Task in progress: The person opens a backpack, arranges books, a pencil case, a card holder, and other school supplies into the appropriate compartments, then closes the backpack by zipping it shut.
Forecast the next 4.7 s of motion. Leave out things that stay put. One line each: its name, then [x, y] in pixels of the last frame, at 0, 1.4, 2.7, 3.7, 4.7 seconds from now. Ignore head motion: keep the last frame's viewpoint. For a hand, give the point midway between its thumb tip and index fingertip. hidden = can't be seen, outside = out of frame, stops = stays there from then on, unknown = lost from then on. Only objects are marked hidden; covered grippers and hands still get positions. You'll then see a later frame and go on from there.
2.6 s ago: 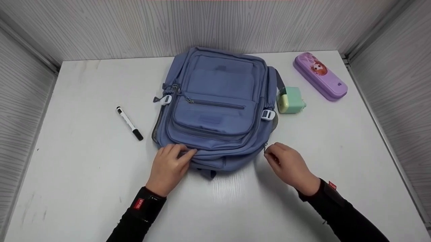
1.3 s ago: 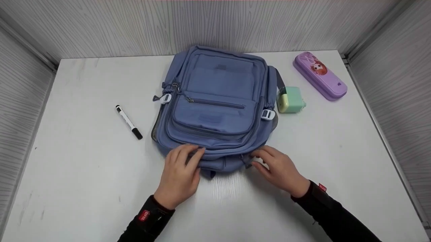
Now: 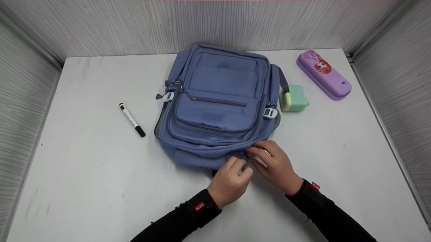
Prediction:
blue backpack: [219, 108] [219, 108] [221, 111] [224, 112] [211, 114]
left hand: [242, 167] [205, 160] [145, 129] [175, 140] [218, 165]
right hand: [247, 150] [247, 146] [258, 147] [270, 142] [278, 100]

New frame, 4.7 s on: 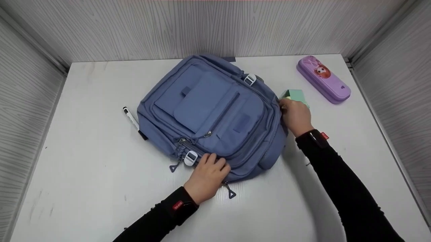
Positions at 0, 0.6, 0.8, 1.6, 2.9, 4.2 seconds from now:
left hand: [220, 168] [222, 172] [229, 184] [220, 190] [170, 158] [165, 129]
right hand: [279, 105] [277, 115] [256, 140] [237, 169] [239, 167] [248, 168]

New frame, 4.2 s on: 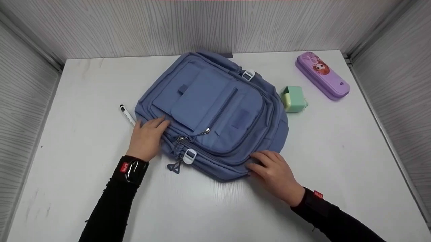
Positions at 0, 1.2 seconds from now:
blue backpack: [212, 115] [212, 105]
left hand: [163, 127] [183, 137]
right hand: [247, 165] [272, 124]

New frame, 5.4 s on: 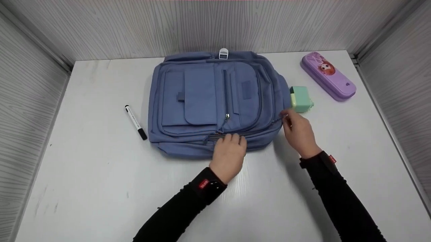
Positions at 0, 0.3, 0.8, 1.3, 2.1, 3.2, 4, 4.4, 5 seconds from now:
left hand: [238, 140] [243, 133] [239, 135] [231, 141] [202, 140] [210, 156] [208, 156] [208, 156] [212, 158]
right hand: [280, 113] [277, 110] [279, 113] [275, 130] [252, 160] [233, 159] [274, 126] [282, 105] [282, 96]

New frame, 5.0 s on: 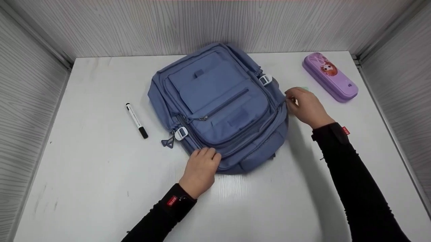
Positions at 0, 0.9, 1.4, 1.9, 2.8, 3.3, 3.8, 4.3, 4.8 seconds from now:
blue backpack: [220, 108] [219, 111] [219, 116] [219, 118] [219, 111] stops
left hand: [213, 157] [228, 154] [215, 160] [207, 161] [180, 137] [192, 139] [216, 148] stops
right hand: [284, 96] [284, 104] [278, 105] [274, 100] [270, 119] [266, 130] [262, 126] [262, 114] [263, 113]

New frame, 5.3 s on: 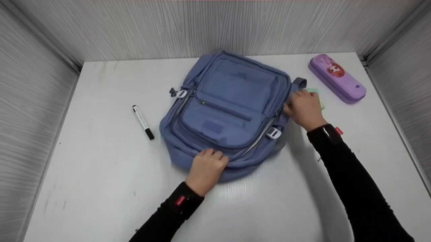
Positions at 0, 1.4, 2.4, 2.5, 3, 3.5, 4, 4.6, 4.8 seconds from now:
blue backpack: [226, 114] [228, 114] [228, 114] [228, 114] [229, 114] [231, 115] [235, 119] [252, 123] [254, 123]
green and yellow pencil sharpener: [310, 99] [310, 99] [310, 99] [310, 99] [309, 101] [310, 102] [311, 106] [332, 106] [333, 107]
left hand: [215, 156] [221, 153] [164, 135] [165, 135] [167, 131] [174, 125] [183, 135] [215, 154] [218, 152]
right hand: [285, 100] [243, 143] [247, 143] [252, 138] [305, 97] [304, 100] [308, 103] [330, 105] [331, 109]

